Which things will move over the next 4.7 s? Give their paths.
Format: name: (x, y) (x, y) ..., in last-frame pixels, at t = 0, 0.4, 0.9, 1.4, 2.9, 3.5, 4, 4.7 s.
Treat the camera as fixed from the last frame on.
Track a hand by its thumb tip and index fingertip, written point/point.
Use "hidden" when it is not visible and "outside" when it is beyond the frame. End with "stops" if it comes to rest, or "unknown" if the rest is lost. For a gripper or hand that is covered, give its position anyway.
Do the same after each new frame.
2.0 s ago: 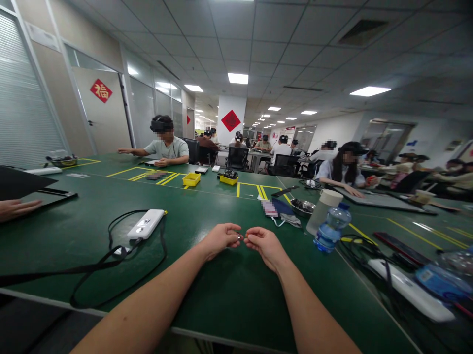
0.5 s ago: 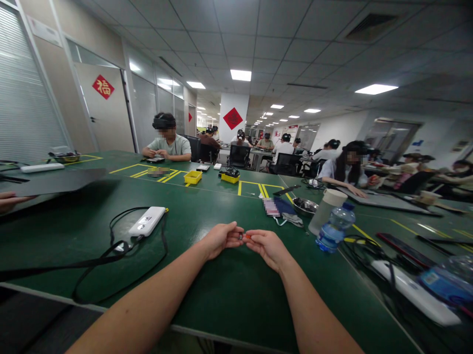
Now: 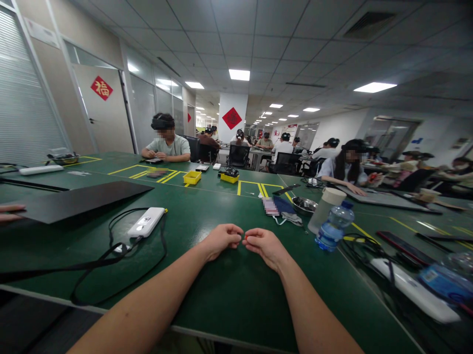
left hand: (242, 239)/(243, 233) (240, 228)/(244, 232) (244, 240)/(246, 238) stops
right hand: (248, 239)/(248, 235) (253, 228)/(249, 234) (248, 240)/(247, 237) (248, 238)/(247, 237) (249, 236)/(247, 236) (254, 230)/(249, 234) (249, 240)/(248, 236) (253, 231)/(247, 237)

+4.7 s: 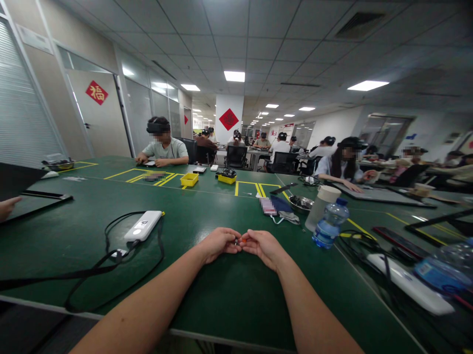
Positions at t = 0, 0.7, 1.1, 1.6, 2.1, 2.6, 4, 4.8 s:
left hand: (237, 240)/(242, 238) (238, 243)/(242, 238) (237, 246)/(242, 239) (237, 230)/(242, 231) (237, 235)/(239, 233) (237, 234)/(239, 233) (237, 229)/(241, 230) (239, 240)/(240, 233)
right hand: (249, 231)/(244, 237) (249, 234)/(244, 238) (245, 244)/(244, 240) (252, 228)/(246, 234) (252, 228)/(246, 235) (251, 228)/(246, 235) (252, 228)/(248, 234) (248, 239)/(247, 236)

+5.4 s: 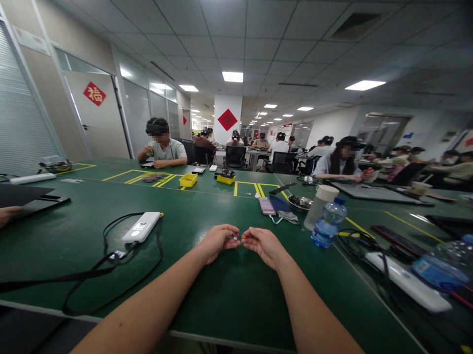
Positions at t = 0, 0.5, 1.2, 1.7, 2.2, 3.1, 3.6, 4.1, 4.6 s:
right hand: (250, 229)/(247, 235) (245, 241)/(246, 238) (244, 239)/(243, 238) (242, 241)/(241, 232) (243, 240)/(240, 229) (244, 239)/(240, 230) (243, 240)/(239, 232) (248, 236)/(243, 234) (248, 233)/(246, 229)

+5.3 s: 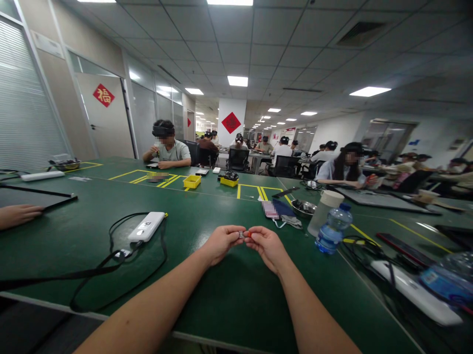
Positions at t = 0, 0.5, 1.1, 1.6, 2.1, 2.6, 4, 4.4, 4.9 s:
small orange piece: (248, 234) (248, 233) hidden hidden hidden hidden hidden hidden (250, 249)
left hand: (243, 235)/(246, 230) (242, 233)/(245, 229) (243, 237)/(243, 234) (243, 237)/(242, 235) (243, 236)/(244, 231) (244, 236)/(248, 240) (192, 222)/(192, 223) (178, 224)/(179, 225) (229, 247)/(235, 240)
right hand: (254, 235)/(252, 231) (254, 235)/(251, 231) (251, 237)/(250, 234) (247, 241)/(248, 238) (242, 247)/(239, 236) (244, 245)/(240, 234) (247, 240)/(243, 240) (246, 242)/(242, 244) (253, 241)/(250, 242)

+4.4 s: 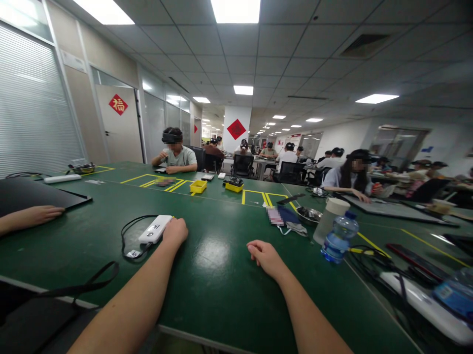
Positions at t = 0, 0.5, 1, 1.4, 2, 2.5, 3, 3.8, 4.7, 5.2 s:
left hand: (185, 227)/(186, 228) (234, 252)/(240, 245) (265, 279)/(271, 271) (243, 255)/(249, 253) (244, 244)/(248, 241) (245, 248)/(249, 244) stops
right hand: (251, 247)/(247, 250) (258, 247)/(255, 248) (270, 252)/(266, 253) (261, 258)/(259, 257) (255, 246)/(253, 244) (255, 246)/(253, 246) (253, 250)/(252, 245) stops

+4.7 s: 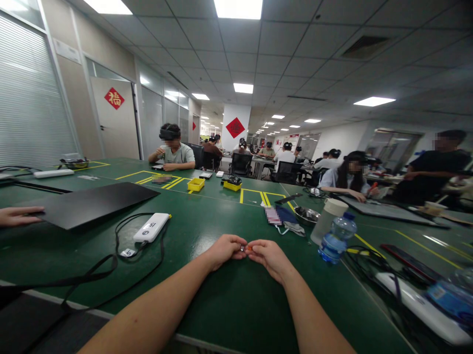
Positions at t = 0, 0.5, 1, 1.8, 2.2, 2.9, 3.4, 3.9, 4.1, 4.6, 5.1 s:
right hand: (252, 249)/(250, 246) (252, 249)/(249, 246) (251, 250)/(251, 246) (253, 247)/(250, 245) (253, 246)/(251, 246) (259, 236)/(252, 243) (252, 250)/(250, 246) (256, 239)/(252, 244) (259, 235)/(252, 244) (252, 248)/(251, 245) (253, 248)/(251, 245)

